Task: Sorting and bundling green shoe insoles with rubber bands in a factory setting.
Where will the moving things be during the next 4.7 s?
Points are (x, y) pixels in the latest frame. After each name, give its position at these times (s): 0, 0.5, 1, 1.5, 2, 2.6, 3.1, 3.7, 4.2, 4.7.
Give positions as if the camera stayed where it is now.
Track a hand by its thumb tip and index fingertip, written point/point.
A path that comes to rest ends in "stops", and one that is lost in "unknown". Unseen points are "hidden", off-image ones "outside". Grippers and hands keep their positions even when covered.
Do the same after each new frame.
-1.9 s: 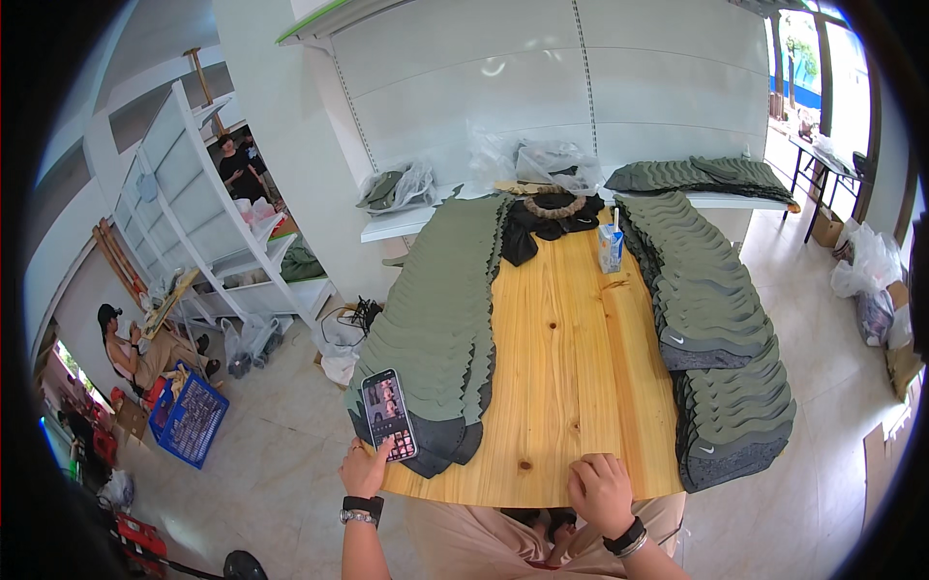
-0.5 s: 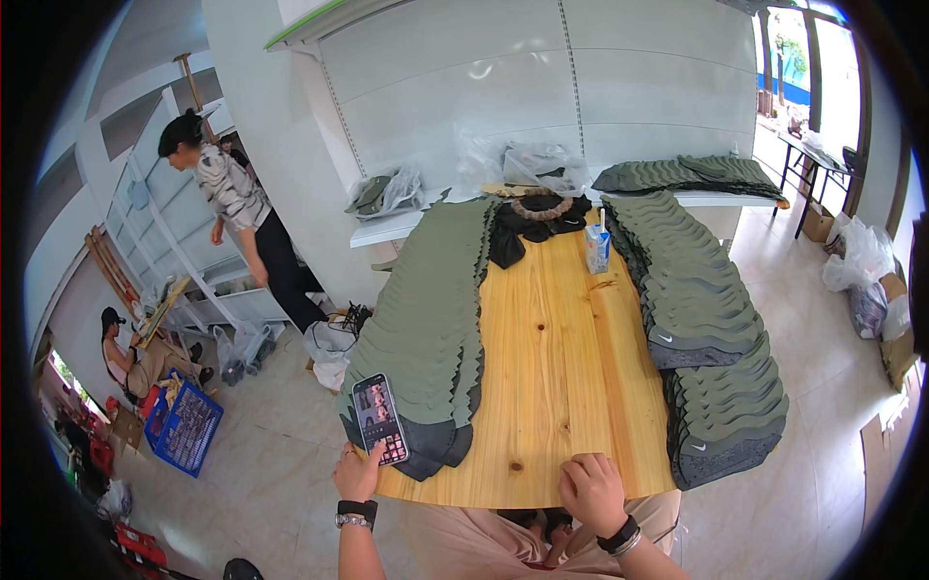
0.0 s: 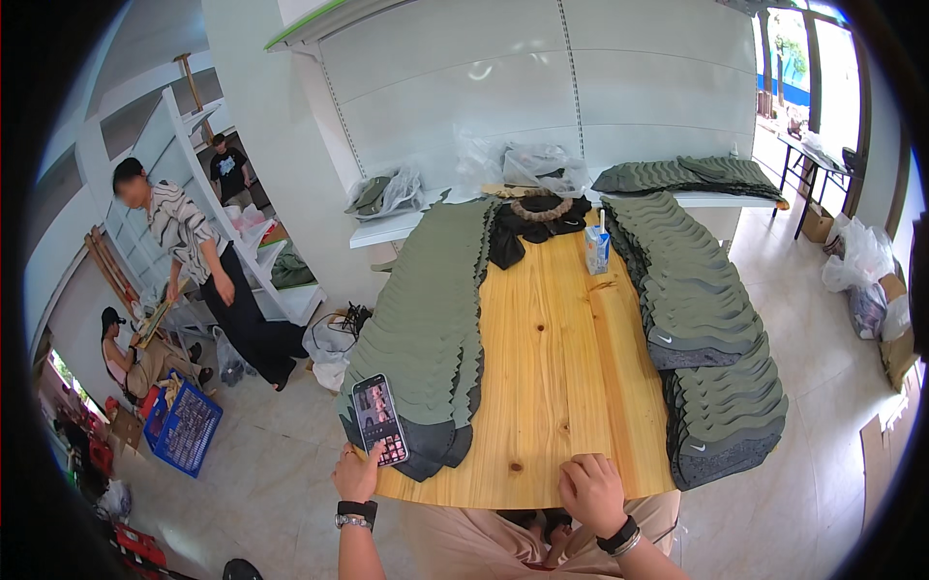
left hand: (381, 451)/(355, 451) (355, 456)/(352, 449) (363, 458)/(358, 451) (361, 456)/(357, 448) (388, 449)/(373, 439) (469, 483)/(451, 471) (543, 468)/(541, 460) (543, 474)/(542, 468) stops
right hand: (567, 480)/(568, 474) (569, 480)/(568, 474) (574, 475)/(574, 472) (575, 475)/(574, 472) (577, 472)/(576, 471) (572, 473)/(570, 474) (548, 468)/(544, 464) stops

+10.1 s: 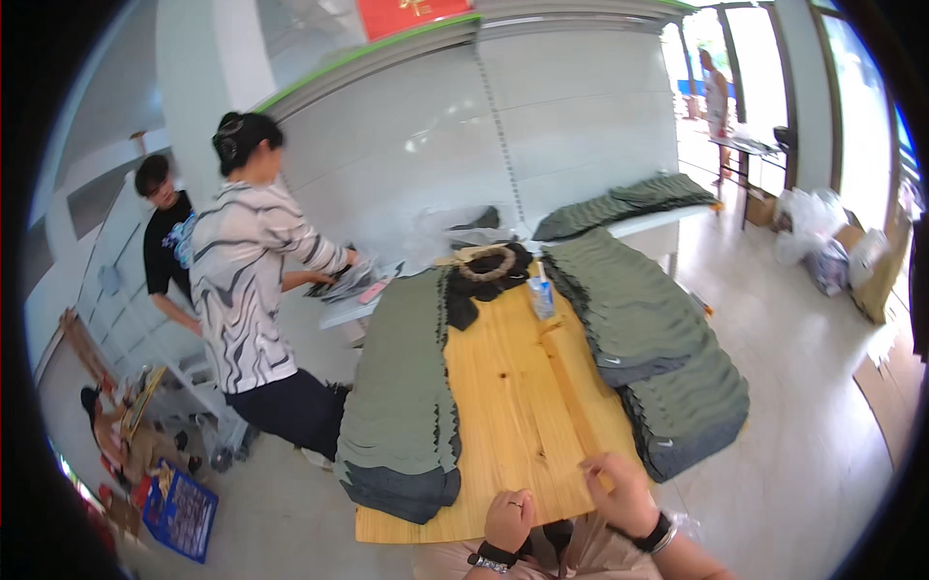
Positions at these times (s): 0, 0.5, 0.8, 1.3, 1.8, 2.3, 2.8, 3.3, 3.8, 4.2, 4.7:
left hand: (533, 504)/(532, 503) (535, 496)/(533, 495) (535, 498)/(533, 496) (530, 509)/(523, 489) (437, 470)/(408, 455) (575, 519)/(568, 496) (643, 476)/(636, 453) (661, 433)/(667, 438) (583, 446)/(588, 438) (624, 440)/(632, 439) (648, 427)/(656, 431)
right hand: (591, 480)/(589, 471) (686, 368)/(670, 344) (686, 357)/(680, 327) (730, 376)/(746, 341) (578, 511)/(573, 486) (630, 477)/(631, 448) (753, 363)/(751, 373) (752, 363)/(733, 371) (755, 362)/(735, 365) (753, 358)/(732, 364) (738, 355)/(721, 363)

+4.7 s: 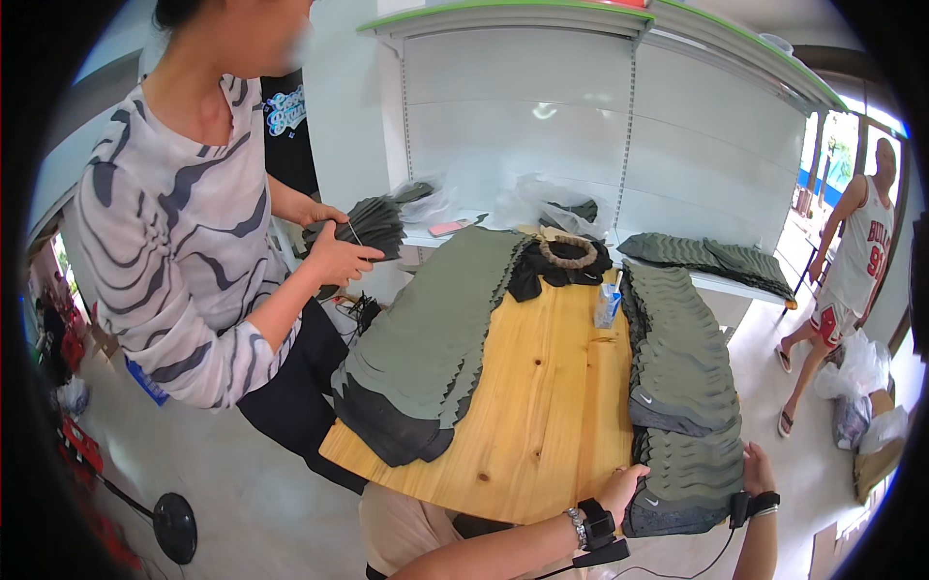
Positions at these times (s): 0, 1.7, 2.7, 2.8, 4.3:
left hand: (645, 472)/(649, 480) (660, 468)/(646, 469) (667, 466)/(653, 466) stops
right hand: (754, 448)/(735, 448) (731, 464)/(732, 445) (738, 460)/(736, 445) stops

